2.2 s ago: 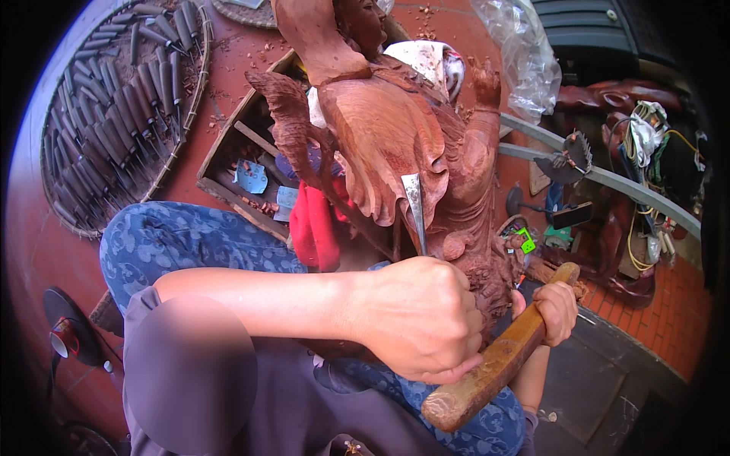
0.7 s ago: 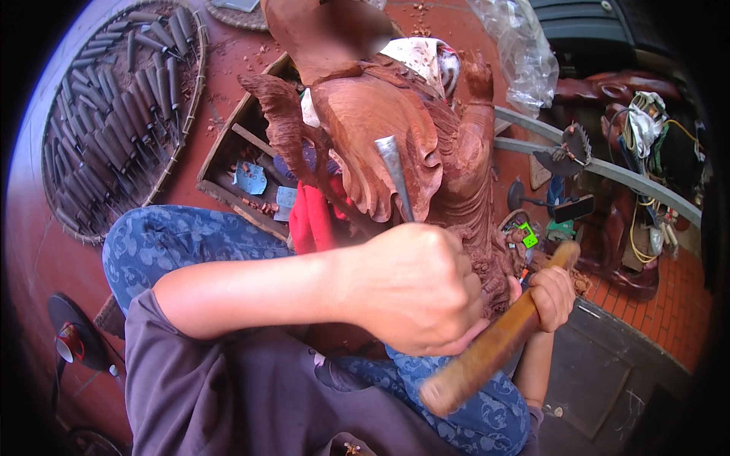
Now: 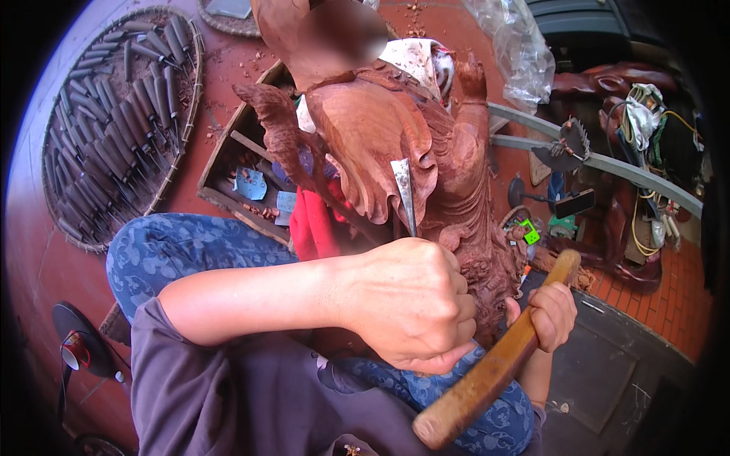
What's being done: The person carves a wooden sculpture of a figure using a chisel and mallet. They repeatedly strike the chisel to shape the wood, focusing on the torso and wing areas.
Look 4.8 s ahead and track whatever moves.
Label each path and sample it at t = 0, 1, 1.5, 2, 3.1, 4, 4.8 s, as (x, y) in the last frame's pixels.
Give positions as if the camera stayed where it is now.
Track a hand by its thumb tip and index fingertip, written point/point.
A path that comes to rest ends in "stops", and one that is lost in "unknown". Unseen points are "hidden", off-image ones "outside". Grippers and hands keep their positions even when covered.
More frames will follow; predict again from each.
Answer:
long wooden mallet: (505, 357) (500, 350) (504, 342) (493, 331) (469, 338) (458, 342) (470, 333)
wide-bladed gouge chisel: (413, 231) (402, 236) (388, 221) (387, 349) (399, 374) hidden hidden
left hand: (458, 348)/(432, 324) (454, 344)/(428, 323) (454, 332)/(421, 317) (451, 432)/(449, 411) (475, 429)/(501, 376) (76, 133)/(83, 140) (90, 121)/(97, 127)
right hand: (507, 297)/(534, 311) (497, 300)/(525, 315) (512, 285)/(536, 303) (467, 322)/(480, 328) (473, 316)/(487, 317) (466, 313)/(490, 305) (469, 306)/(498, 297)

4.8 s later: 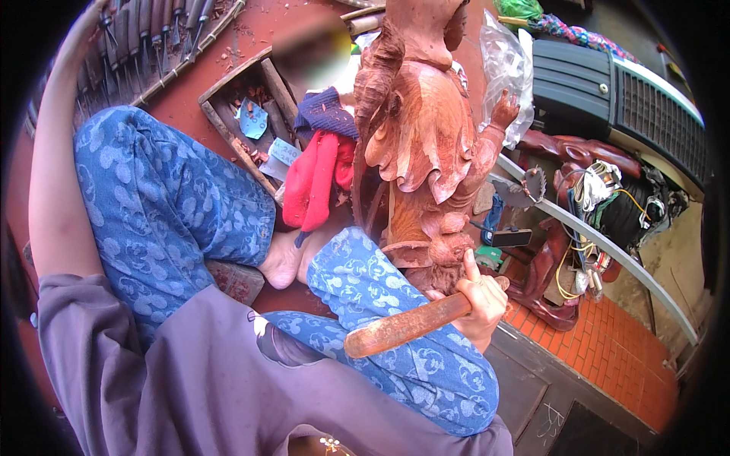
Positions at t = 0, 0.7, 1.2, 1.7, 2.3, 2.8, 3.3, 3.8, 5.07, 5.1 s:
long wooden mallet: (428, 318) (421, 319) (422, 317) (409, 311) (412, 314) (450, 331) (517, 333) (508, 331) (509, 339) (509, 338)
narrow chisel with dark wooden handle: hidden hidden hidden hidden hidden outside (422, 291) (437, 252) (449, 251) (448, 251)
right hand: (429, 294)/(458, 289) (429, 295)/(451, 292) (429, 294)/(451, 292) (429, 290)/(454, 290) (433, 292)/(454, 292) (444, 300)/(473, 302) (484, 319)/(520, 309) (473, 314)/(509, 302) (478, 313)/(512, 318) (480, 312)/(512, 317)

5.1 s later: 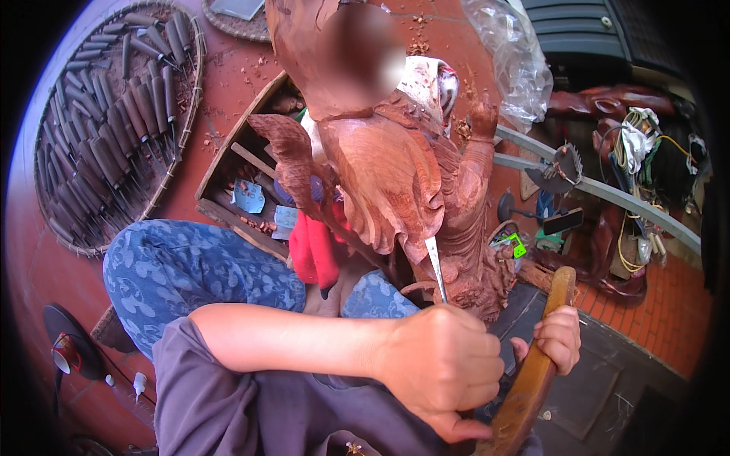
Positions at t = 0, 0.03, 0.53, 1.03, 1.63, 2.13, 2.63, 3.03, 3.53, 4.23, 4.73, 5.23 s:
long wooden mallet: (536, 370) (536, 370) (532, 378) (528, 372) (515, 361) (512, 354) (522, 357) (522, 360) (515, 351) (521, 348) (535, 361) (525, 362)
narrow chisel with dark wooden handle: (445, 300) (445, 299) (442, 283) (436, 276) (428, 270) (422, 262) (433, 285) (436, 270) (428, 257) (414, 263) (438, 288) (435, 278)
left hand: (482, 425)/(462, 378) (480, 426)/(461, 380) (483, 406)/(468, 367) (478, 392)/(460, 357) (468, 384)/(450, 349) (475, 372)/(451, 338) (480, 391)/(456, 359) (488, 380)/(458, 348) (485, 369)/(456, 338) (492, 371)/(462, 341) (489, 410)/(472, 367) (490, 398)/(466, 358)
right hand: (502, 345)/(542, 345) (504, 344)/(543, 345) (534, 328)/(552, 345) (534, 320)/(550, 337) (524, 313)/(541, 327) (521, 307)/(538, 319) (499, 326)/(539, 323) (508, 321)/(538, 328) (517, 302)/(537, 313) (514, 299)/(536, 306) (510, 320)/(541, 323) (509, 322)/(538, 330)

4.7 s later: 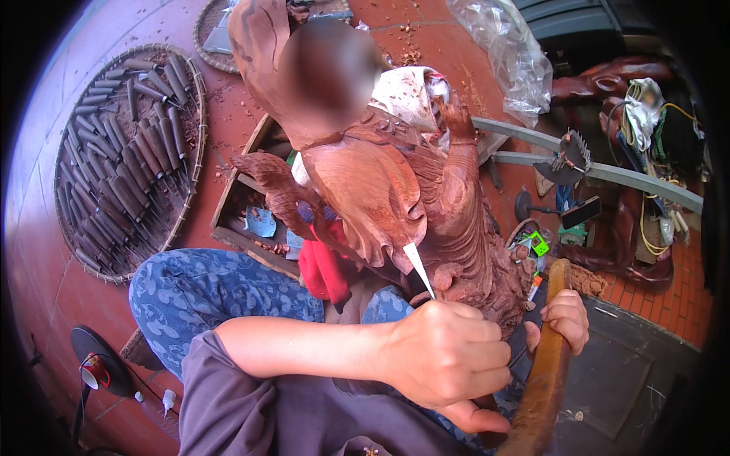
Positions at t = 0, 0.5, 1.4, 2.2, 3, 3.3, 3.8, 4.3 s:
long wooden mallet: (549, 365) (538, 366) (532, 359) (539, 351) (549, 359) (546, 352) (541, 349) (538, 348)
narrow chisel with dark wooden handle: (435, 298) (431, 287) (423, 269) (411, 254) (434, 279) (428, 274) (424, 266) (419, 257)
left hand: (491, 419)/(471, 375) (492, 406)/(465, 366) (489, 387)/(460, 347) (489, 375)/(453, 333) (509, 386)/(483, 351) (503, 378)/(475, 345) (504, 376)/(467, 339) (498, 369)/(461, 332)
right hand: (520, 324)/(554, 324) (519, 326)/(551, 332) (527, 311)/(555, 319) (524, 305)/(552, 309) (515, 335)/(555, 324) (526, 310)/(554, 316) (525, 300)/(552, 309) (526, 297)/(551, 306)

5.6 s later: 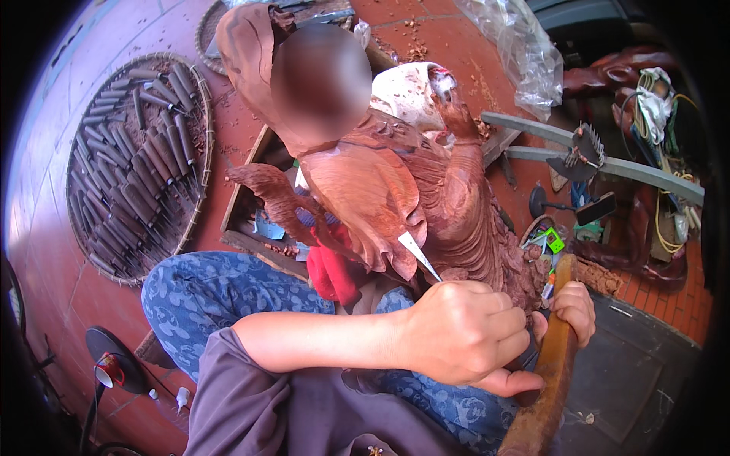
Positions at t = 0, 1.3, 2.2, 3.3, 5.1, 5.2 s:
long wooden mallet: (554, 363) (548, 357) (550, 356) (539, 361) (521, 344) (519, 342)
narrow chisel with dark wooden handle: (440, 280) (424, 263) (427, 285) (420, 267) (385, 251) (384, 258)
left hand: (525, 380)/(501, 343) (511, 367)/(481, 332) (509, 380)/(478, 353) (504, 377)/(465, 348) (477, 355)/(443, 319) (478, 370)/(445, 325)
right hand: (531, 311)/(560, 312) (533, 306)/(558, 308) (529, 306)/(558, 304) (532, 308)/(559, 313) (525, 294)/(544, 303) (525, 295)/(545, 304)

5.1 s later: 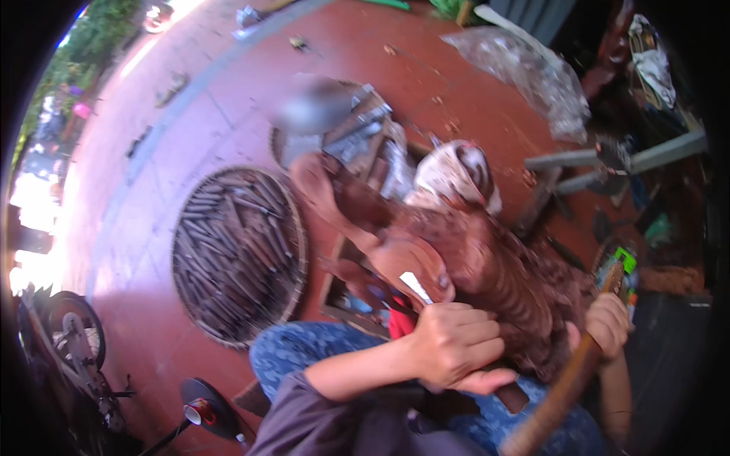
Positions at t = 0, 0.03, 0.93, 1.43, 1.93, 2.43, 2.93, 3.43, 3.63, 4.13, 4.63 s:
long wooden mallet: (573, 370) (571, 369) (583, 382) (587, 384) (594, 377) (601, 375) (609, 368) (604, 360) (600, 356) (592, 354) (595, 371)
narrow chisel with dark wooden handle: (432, 303) (431, 308) (458, 317) (454, 313) (452, 308) (453, 302) (457, 299) (454, 297) (453, 296) (436, 284) (458, 321)
left hand: (510, 378)/(482, 351) (510, 389)/(483, 354) (510, 418)/(493, 376) (507, 420)/(493, 373) (506, 417)/(491, 367) (516, 406)/(489, 361) (524, 398)/(493, 355) (529, 387)/(495, 350) (534, 381)/(498, 346) (536, 372)/(493, 333) (518, 415)/(494, 376)
right hand: (573, 323)/(591, 327) (573, 324)/(592, 328) (567, 342)/(596, 344) (577, 339)/(603, 342) (583, 333)/(604, 338) (594, 321)/(612, 330) (599, 309)/(616, 315) (598, 301)/(612, 307) (597, 303)/(614, 308) (586, 300)/(603, 304) (580, 327)/(603, 331)

